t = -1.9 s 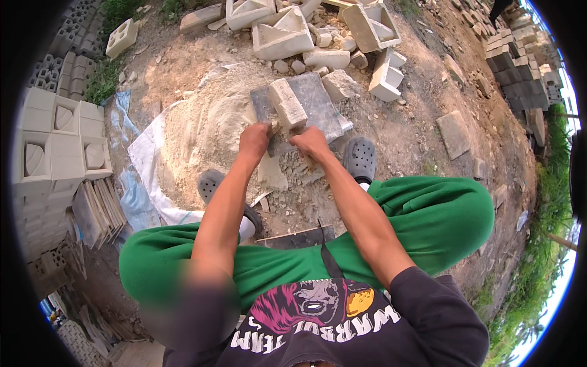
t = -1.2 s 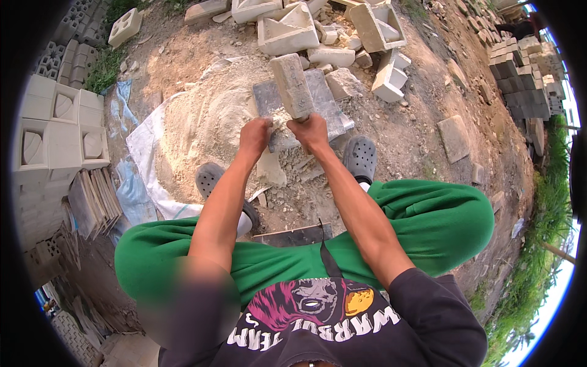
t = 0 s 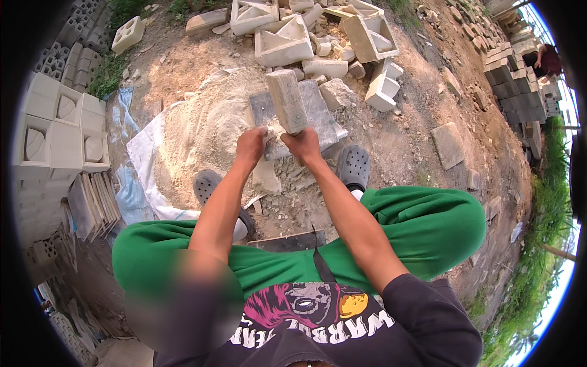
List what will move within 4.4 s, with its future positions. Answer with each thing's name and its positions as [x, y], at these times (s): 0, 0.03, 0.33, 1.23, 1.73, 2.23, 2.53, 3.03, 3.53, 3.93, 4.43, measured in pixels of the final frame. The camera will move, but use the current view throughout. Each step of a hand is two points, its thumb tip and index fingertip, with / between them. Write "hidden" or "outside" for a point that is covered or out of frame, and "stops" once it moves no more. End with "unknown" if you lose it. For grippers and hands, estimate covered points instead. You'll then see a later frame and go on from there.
wooden mallet: [288, 105] [288, 110] [288, 116] [297, 122] [305, 122] [290, 114] [285, 116] [307, 111] [305, 117] [291, 109] [289, 114]
left hand: [265, 138]/[264, 135] [266, 138]/[265, 135] [264, 137]/[266, 136] [271, 153]/[266, 147] [273, 139]/[273, 133] [267, 143]/[262, 136] [270, 145]/[265, 139] [262, 138]/[257, 132] [276, 131]/[271, 124] [265, 135]/[259, 129] [268, 138]/[260, 131]
right hand: [283, 138]/[291, 138] [283, 141]/[291, 140] [288, 149]/[298, 150] [293, 150]/[296, 154] [298, 150]/[302, 153] [293, 144]/[301, 143] [287, 149]/[295, 149] [303, 141]/[314, 141] [301, 147]/[310, 149] [289, 142]/[297, 139] [292, 145]/[300, 145]

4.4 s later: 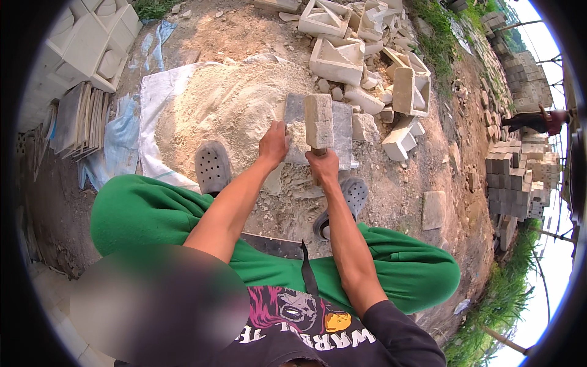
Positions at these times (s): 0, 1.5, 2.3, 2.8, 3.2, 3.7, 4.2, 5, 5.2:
wooden mallet: [318, 126] [325, 118] [311, 126] [313, 134] [317, 136] [316, 136] [324, 118] [311, 128] [323, 112]
left hand: [289, 138]/[285, 128] [285, 132]/[283, 123] [287, 133]/[284, 124] [285, 136]/[283, 124] [292, 137]/[290, 124] [289, 125]/[281, 121] stops
right hand: [309, 155]/[314, 158] [310, 147]/[315, 151] [305, 160]/[310, 161] [305, 163]/[312, 165] [303, 162]/[306, 168] [303, 162]/[305, 168] [306, 145]/[311, 148] [299, 155]/[303, 158] [304, 140]/[307, 147]

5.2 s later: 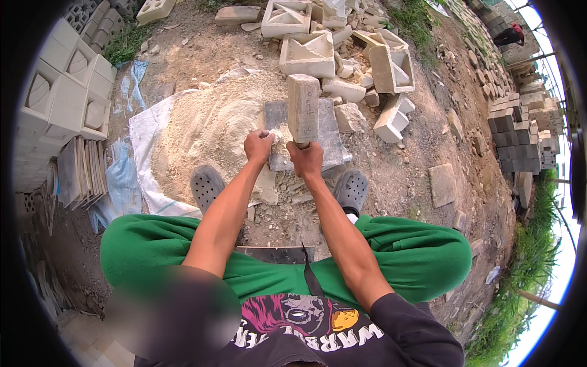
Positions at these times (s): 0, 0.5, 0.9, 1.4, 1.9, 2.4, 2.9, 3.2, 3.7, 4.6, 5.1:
wooden mallet: [303, 113] [301, 113] [281, 131] [287, 133] [299, 125] [326, 125] [307, 127] [305, 121] [307, 121] [298, 119] [309, 120]
right hand: [290, 145]/[295, 151] [290, 146]/[296, 150] [289, 160]/[297, 162] [290, 163]/[297, 162] [293, 157]/[299, 161] [316, 155]/[325, 158] [302, 158]/[308, 163] [299, 151]/[304, 154] stops

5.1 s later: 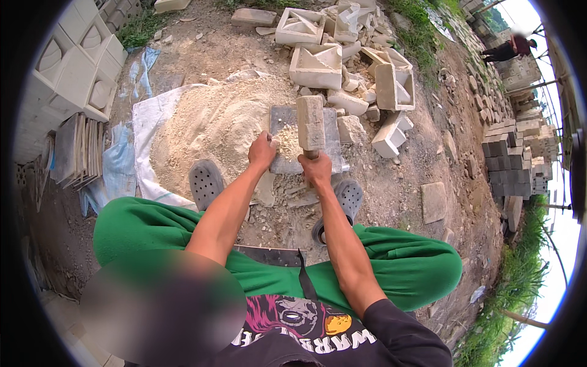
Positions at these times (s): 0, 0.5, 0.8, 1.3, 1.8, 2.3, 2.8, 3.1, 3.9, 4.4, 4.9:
wooden mallet: [311, 128] [308, 124] [304, 138] [295, 143] [291, 145] [291, 140] [290, 130] [290, 138] [320, 141] [316, 140] [314, 133]
left hand: [275, 141]/[269, 137] [275, 142]/[269, 138] [275, 141]/[269, 138] [276, 141]/[270, 137] [274, 142]/[268, 137] [262, 137]/[252, 134] [258, 148]/[251, 141] [263, 147]/[264, 141] [275, 140]/[275, 122] [275, 136]/[288, 118] [273, 141]/[278, 130]
right hand: [300, 158]/[305, 163] [301, 155]/[305, 159] [293, 165]/[297, 168] [291, 169]/[298, 170] [286, 169]/[294, 170] [286, 168]/[294, 168] [286, 158]/[292, 161] [287, 167]/[293, 170] [305, 166]/[308, 170] [303, 165]/[306, 172] [304, 162]/[309, 166]

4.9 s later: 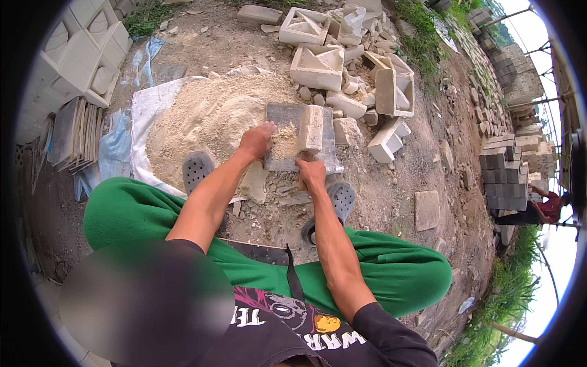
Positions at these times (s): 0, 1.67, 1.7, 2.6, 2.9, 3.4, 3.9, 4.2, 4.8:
wooden mallet: [311, 134] [312, 137] [309, 137] [306, 128] [297, 135] [305, 123] [302, 119] [292, 139] [311, 119]
right hand: [299, 161]/[304, 166] [298, 163]/[302, 169] [295, 163]/[299, 169] [291, 155]/[297, 161] [288, 164]/[294, 170] [290, 151]/[295, 156] [287, 150]/[293, 155] [284, 169]/[291, 171] [293, 152]/[297, 154]

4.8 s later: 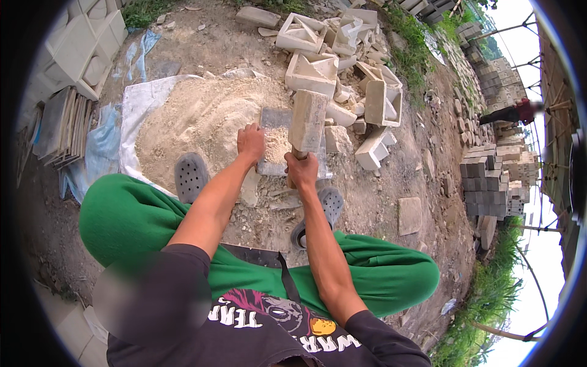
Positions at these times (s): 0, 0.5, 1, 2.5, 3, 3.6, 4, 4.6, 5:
wooden mallet: [306, 126] [285, 140] [287, 145] [288, 138] [319, 150] [313, 156] [275, 160] [286, 153] [278, 154]
gray square tile: [292, 144] [292, 144] [292, 144] [296, 142] [292, 143] [272, 128] [249, 121] [246, 121] [244, 120]
left hand: [262, 139]/[263, 137] [255, 150]/[254, 143] [252, 154]/[251, 144] [266, 159]/[256, 148] [266, 156]/[263, 162] [245, 134]/[246, 143] [218, 131]/[220, 141] [211, 124]/[211, 133] [207, 123]/[207, 134]
right hand: [287, 157]/[290, 159] [276, 171]/[282, 172] [279, 173]/[283, 177] [276, 163]/[283, 169] [301, 170]/[303, 179] [298, 186]/[303, 189] [269, 198]/[277, 201] [274, 191]/[280, 198] [271, 193]/[279, 200]

